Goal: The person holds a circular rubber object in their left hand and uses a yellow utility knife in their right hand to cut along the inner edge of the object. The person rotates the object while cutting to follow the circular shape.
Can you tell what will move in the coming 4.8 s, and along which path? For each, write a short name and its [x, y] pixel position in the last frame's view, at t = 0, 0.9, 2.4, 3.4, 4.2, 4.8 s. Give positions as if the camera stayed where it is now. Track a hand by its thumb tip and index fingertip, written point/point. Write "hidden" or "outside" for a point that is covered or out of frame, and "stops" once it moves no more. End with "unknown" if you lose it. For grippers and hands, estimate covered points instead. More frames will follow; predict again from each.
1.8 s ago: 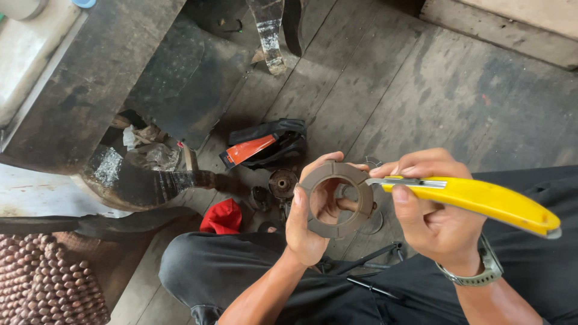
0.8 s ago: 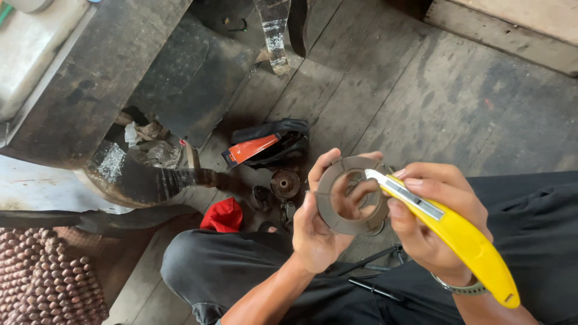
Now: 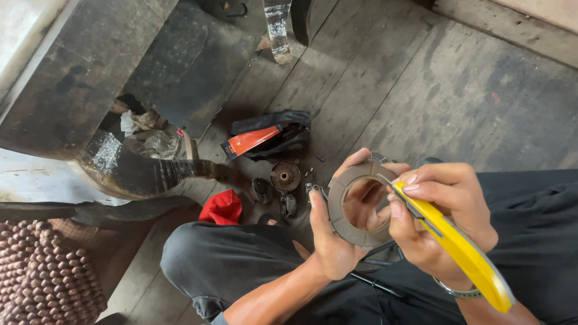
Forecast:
brown grooved ring disc: [367, 204] [368, 206] [369, 206] [355, 202] [354, 197] [357, 202]
yellow utility knife: [454, 242] [438, 248] [423, 251] [405, 237] [402, 234] [396, 244]
left hand: [310, 190]/[368, 154] [327, 200]/[379, 160] [329, 197]/[381, 162] [317, 197]/[363, 165] [319, 193]/[362, 161] [321, 197]/[367, 167]
right hand: [398, 195]/[413, 190] [387, 203]/[399, 196] [386, 207]/[399, 207] [368, 200]/[384, 202] [367, 196]/[382, 199] [355, 208]/[369, 207]

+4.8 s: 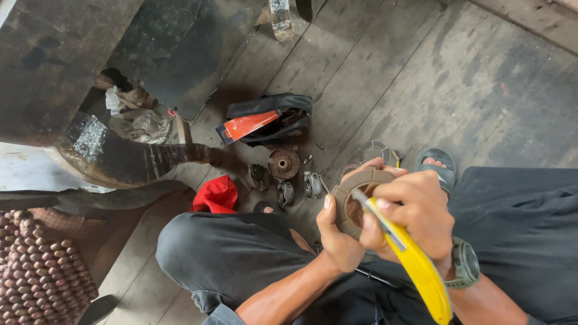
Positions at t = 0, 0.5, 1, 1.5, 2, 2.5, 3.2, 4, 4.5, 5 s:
yellow utility knife: [413, 255] [411, 259] [408, 261] [408, 259] [415, 261] [416, 265] [413, 264] [414, 268] stops
left hand: [331, 198]/[381, 166] [330, 196]/[385, 165] [332, 198]/[385, 167] [333, 192]/[387, 167] [337, 191]/[396, 169] [335, 193]/[391, 172] [335, 191]/[395, 172] [338, 191]/[397, 176] [341, 187]/[400, 176] [346, 186]/[404, 186]
right hand: [368, 214]/[383, 213] [367, 216]/[381, 217] [366, 217]/[379, 217] [367, 214]/[383, 214] [371, 219]/[389, 220] [367, 223]/[383, 223] [366, 224]/[382, 225] [366, 226]/[382, 228] [368, 226]/[382, 224] [370, 223]/[385, 223]

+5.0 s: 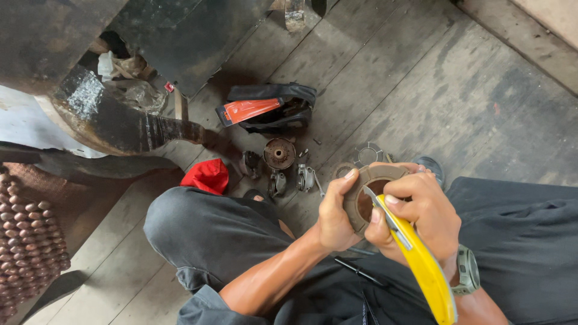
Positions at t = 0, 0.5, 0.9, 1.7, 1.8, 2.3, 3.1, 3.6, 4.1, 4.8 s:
yellow utility knife: [420, 254] [422, 254] [421, 258] [427, 252] [424, 255] [423, 254] [424, 254] [424, 256] [423, 258] [421, 265]
left hand: [356, 171]/[412, 177] [356, 171]/[411, 179] [355, 171]/[409, 180] [358, 169]/[404, 185] [358, 170]/[403, 186] [358, 169]/[407, 188] stops
right hand: [377, 208]/[393, 210] [377, 208]/[392, 211] [375, 214]/[389, 212] [380, 206]/[397, 211] [377, 210]/[394, 213] [378, 207]/[394, 210] [377, 207]/[393, 213] [377, 208]/[394, 214] [376, 213]/[392, 218] [371, 216]/[384, 223]

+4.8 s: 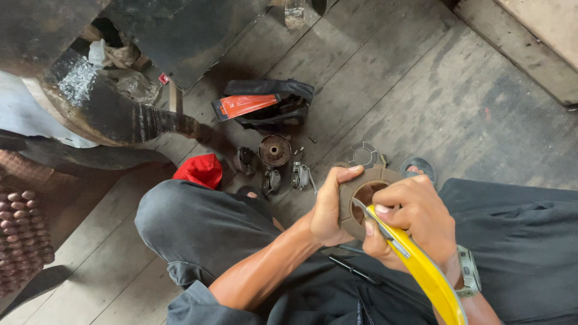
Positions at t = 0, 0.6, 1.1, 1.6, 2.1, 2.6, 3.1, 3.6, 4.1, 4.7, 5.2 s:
left hand: [360, 167]/[403, 189] [361, 167]/[392, 196] [360, 167]/[396, 195] [360, 167]/[399, 189] [361, 166]/[390, 197] [360, 166]/[399, 190] [359, 166]/[393, 191] [361, 166]/[399, 185] [362, 167]/[394, 194] stops
right hand: [371, 212]/[384, 219] [370, 216]/[385, 222] [371, 213]/[386, 222] [370, 213]/[386, 217] [371, 210]/[387, 212] [374, 207]/[391, 213] [372, 208]/[387, 213] [375, 208]/[392, 215] [379, 205]/[394, 212] [370, 212]/[385, 213] [370, 212]/[385, 216]

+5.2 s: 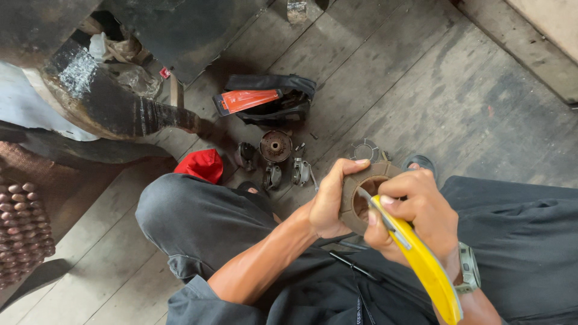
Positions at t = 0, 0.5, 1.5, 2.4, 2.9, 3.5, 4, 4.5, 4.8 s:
yellow utility knife: [420, 254] [420, 256] [452, 245] [439, 245] [436, 247] [433, 251] [433, 250] [437, 246] [432, 251]
left hand: [365, 160]/[391, 189] [367, 161]/[394, 191] [365, 151]/[422, 182] [368, 157]/[414, 199] [369, 157]/[412, 197] [370, 158]/[407, 203] [370, 159]/[397, 210] [370, 157]/[401, 208] [369, 158]/[400, 205]
right hand: [372, 206]/[387, 210] [370, 210]/[386, 212] [395, 203]/[408, 200] [386, 201]/[401, 204] [385, 204]/[396, 205] [381, 207]/[392, 206] [381, 206]/[392, 208] [385, 202]/[397, 206] [378, 207]/[391, 211]

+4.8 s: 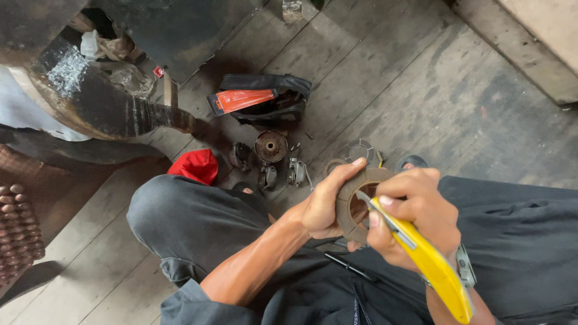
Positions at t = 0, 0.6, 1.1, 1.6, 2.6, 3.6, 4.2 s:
left hand: [364, 160]/[395, 206] [364, 160]/[390, 213] [364, 161]/[392, 214] [368, 163]/[404, 196] [368, 164]/[390, 207] [368, 163]/[394, 201] [370, 165]/[381, 200]
right hand: [373, 209]/[386, 213] [375, 209]/[385, 210] [375, 213]/[386, 212] [376, 215]/[386, 213] [375, 213]/[390, 215] [372, 214]/[384, 215] [368, 221]/[379, 222]

